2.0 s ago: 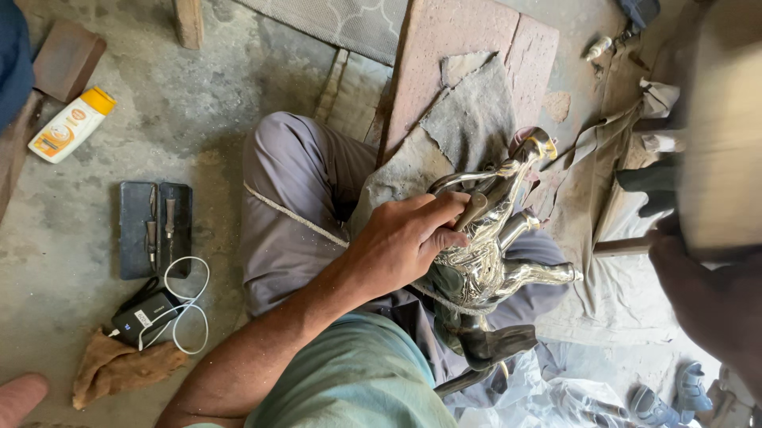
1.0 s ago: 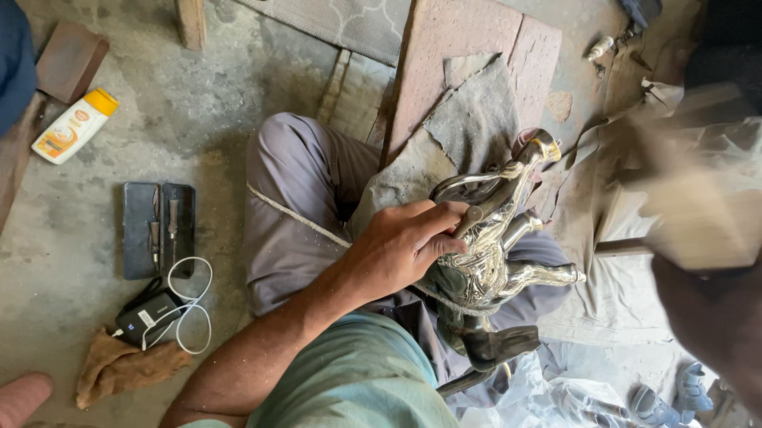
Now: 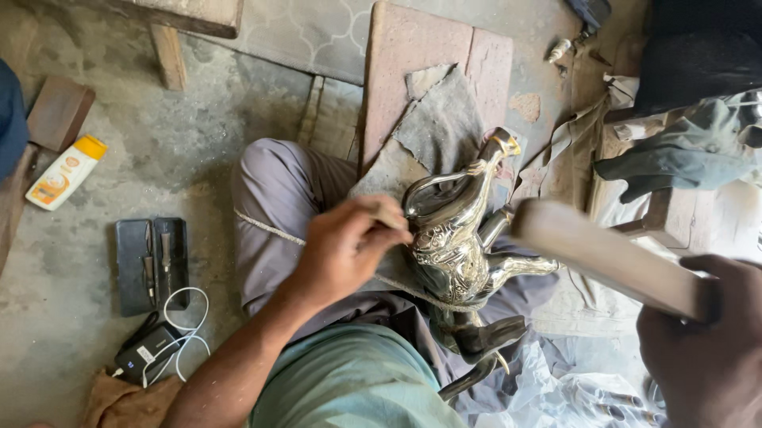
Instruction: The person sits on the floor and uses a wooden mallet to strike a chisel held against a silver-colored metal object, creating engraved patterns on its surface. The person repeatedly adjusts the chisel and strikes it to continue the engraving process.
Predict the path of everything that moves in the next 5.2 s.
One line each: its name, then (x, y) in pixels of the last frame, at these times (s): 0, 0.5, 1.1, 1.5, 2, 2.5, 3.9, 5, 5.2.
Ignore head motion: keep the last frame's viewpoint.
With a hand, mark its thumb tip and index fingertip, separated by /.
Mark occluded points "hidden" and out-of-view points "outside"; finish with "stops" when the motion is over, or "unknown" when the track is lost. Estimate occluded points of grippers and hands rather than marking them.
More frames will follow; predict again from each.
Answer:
wooden mallet stick: (625, 264) (562, 311) (576, 297) (607, 129) (453, 119) (461, 69) (438, 177) (662, 249) (631, 279)
small metal chisel: (393, 222) (304, 232) (383, 183) (415, 189) (409, 186) (409, 197) (411, 213) (477, 223) (475, 226)
left hand: (410, 234)/(400, 216) (327, 249)/(313, 232) (403, 212)/(391, 184) (430, 216)/(417, 194) (427, 212)/(413, 192) (428, 218)/(413, 205) (423, 232)/(418, 219) (462, 244)/(498, 215) (456, 240)/(496, 216)
right hand: (661, 289)/(691, 278) (526, 302)/(523, 304) (539, 298)/(544, 308) (590, 226)/(648, 176) (559, 167)/(551, 131) (540, 176)/(547, 117) (546, 197)/(541, 170) (589, 299)/(623, 284) (596, 289)/(634, 276)

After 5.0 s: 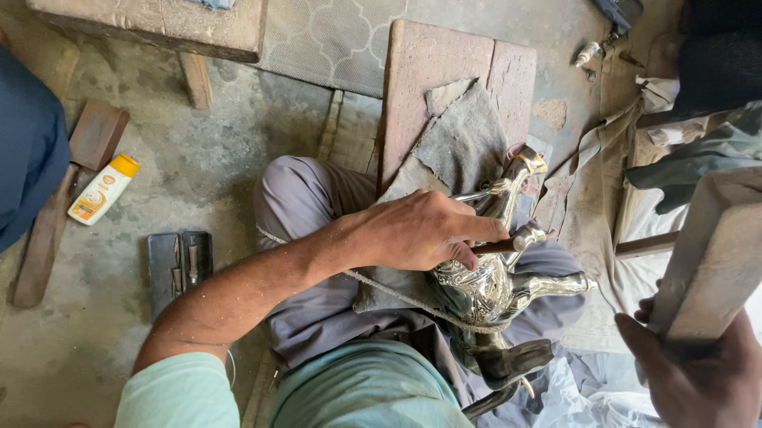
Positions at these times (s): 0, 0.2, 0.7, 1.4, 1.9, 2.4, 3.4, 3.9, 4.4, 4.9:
wooden mallet stick: (708, 267) (672, 303) (614, 297) (603, 295) (650, 303) (604, 298) (566, 304) (631, 315) (605, 312) (587, 320)
small metal chisel: (494, 247) (492, 251) (494, 259) (489, 256) (498, 243) (465, 248) (443, 248) (458, 260) (457, 264) (460, 266)
left hand: (481, 269)/(516, 240) (474, 265)/(514, 241) (471, 268)/(508, 250) (455, 253)/(513, 246) (486, 268)/(499, 237) (463, 275)/(472, 248) (449, 260)/(456, 248) (454, 272)/(478, 251) stops
right hand: (626, 323)/(665, 306) (633, 314)/(676, 300) (625, 316)/(654, 308) (625, 326)/(660, 307) (614, 338)/(653, 325) (595, 345)/(631, 317) (611, 351)/(627, 324) (601, 333)/(625, 325) (600, 335)/(624, 313) (605, 333)/(632, 327)

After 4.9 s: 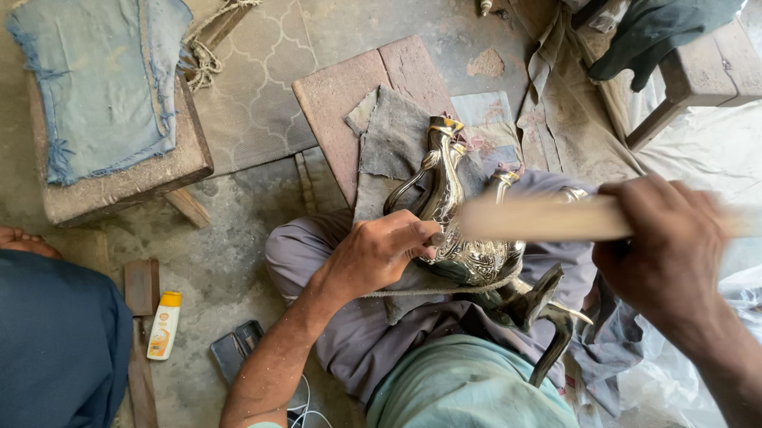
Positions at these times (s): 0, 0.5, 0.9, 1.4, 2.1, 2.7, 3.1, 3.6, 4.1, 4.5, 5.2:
wooden mallet stick: (571, 220) (591, 207) (660, 196) (615, 211) (651, 196) (598, 239) (570, 251) (612, 241) (590, 177) (593, 173) (564, 140)
small metal chisel: (432, 240) (429, 239) (438, 233) (438, 232) (439, 232) (441, 236) (440, 236) (444, 236) (423, 212) (435, 222) (406, 200)
left hand: (430, 250)/(438, 225) (428, 247)/(443, 222) (437, 249)/(441, 220) (434, 249)/(438, 217) (437, 250)/(443, 218) (429, 246)/(445, 219) (429, 247)/(449, 215) (430, 249)/(450, 218) (429, 237)/(421, 203) (432, 242)/(435, 215) (421, 224)/(406, 196)
right hand: (595, 222)/(613, 202) (593, 225)/(609, 204) (593, 230)/(608, 210) (586, 279)/(627, 265) (594, 254)/(616, 226) (596, 265)/(627, 237) (609, 292)/(631, 256) (594, 285)/(622, 250) (581, 258)/(603, 234) (564, 248)/(586, 211) (553, 232)/(570, 218)

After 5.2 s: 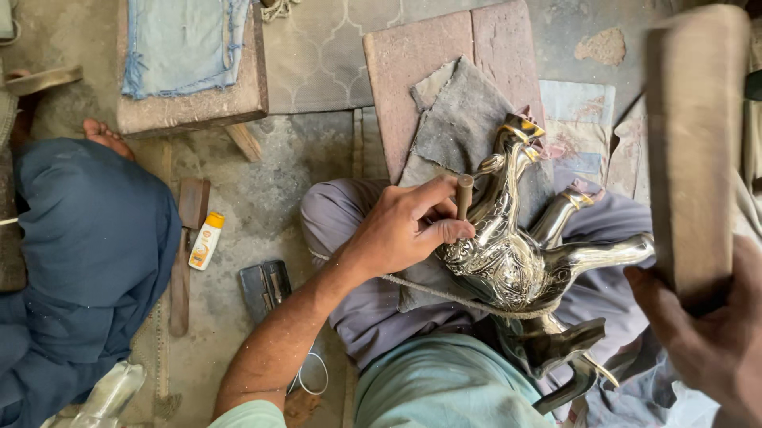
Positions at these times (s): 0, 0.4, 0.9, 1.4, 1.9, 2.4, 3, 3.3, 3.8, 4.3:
wooden mallet stick: (694, 166) (547, 170) (532, 142) (518, 151) (566, 185) (531, 146) (601, 212) (638, 255) (709, 289) (759, 258)
small metal chisel: (463, 200) (465, 202) (470, 206) (468, 209) (472, 212) (473, 200) (508, 228) (523, 230) (338, 271) (376, 229)
left hand: (473, 231)/(465, 194) (481, 232)/(464, 209) (483, 231)/(469, 211) (482, 235)/(471, 215) (481, 233)/(477, 214) (486, 228)/(472, 210) (525, 244)/(525, 210) (502, 244)/(517, 221) (363, 285)/(345, 262) (399, 248)/(385, 224)
right hand: (634, 274)/(663, 264) (625, 204)/(631, 161) (622, 201)/(623, 164) (625, 196)/(616, 167) (632, 207)/(630, 190) (632, 193)/(633, 174) (687, 261)/(712, 217) (681, 299)/(702, 277) (652, 289)/(658, 288) (700, 264)/(709, 277)

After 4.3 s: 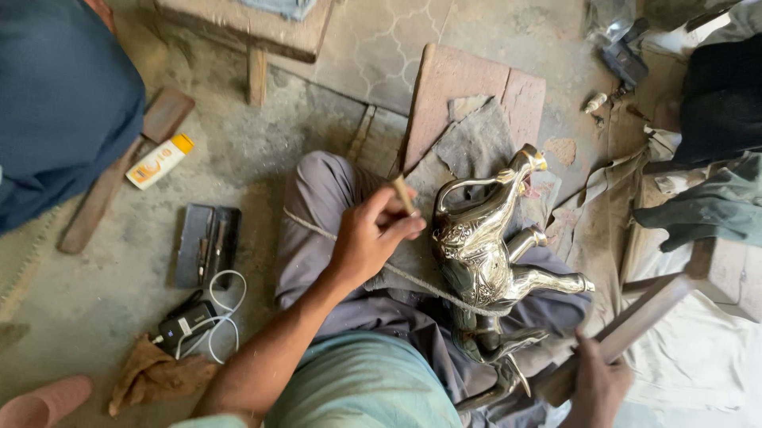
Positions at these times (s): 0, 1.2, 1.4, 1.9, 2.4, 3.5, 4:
wooden mallet stick: (617, 336) (494, 93) (485, 98) (496, 159) (476, 140) (497, 174) (491, 174)
small metal chisel: (405, 199) (451, 188) (452, 188) (450, 194) (450, 197) (453, 204) (453, 209)
left hand: (420, 224)/(414, 198) (464, 215)/(455, 198) (465, 215)/(454, 197) (465, 217)/(455, 201) (463, 221)/(454, 206) (465, 225)/(456, 214) (465, 227)/(456, 215)
right hand: (583, 331)/(582, 343) (587, 157)/(587, 124) (588, 139)/(583, 117) (600, 174)/(592, 151) (581, 147)/(577, 126) (602, 201)/(603, 180) (596, 196)/(589, 159)

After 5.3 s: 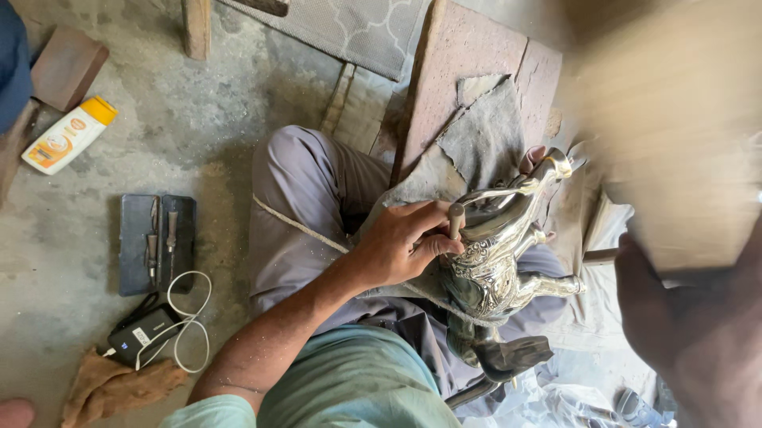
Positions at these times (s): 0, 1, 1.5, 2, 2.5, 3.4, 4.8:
wooden mallet stick: (679, 149) (668, 326) (674, 170) (515, 226) (536, 211) (625, 200) (488, 170)
small metal chisel: (455, 224) (438, 219) (449, 234) (449, 239) (438, 221) (422, 195) (434, 209)
left hand: (464, 251)/(452, 233) (454, 246)/(447, 225) (460, 259)/(453, 242) (459, 258)/(451, 243) (451, 247)/(442, 231) (444, 220)/(431, 211) (450, 235)/(440, 216)
right hand: (614, 245)/(649, 203) (621, 327)/(658, 328) (612, 261)/(682, 231) (607, 264)/(611, 222) (653, 269)/(665, 233) (642, 275)/(661, 246) (590, 174)/(583, 151)

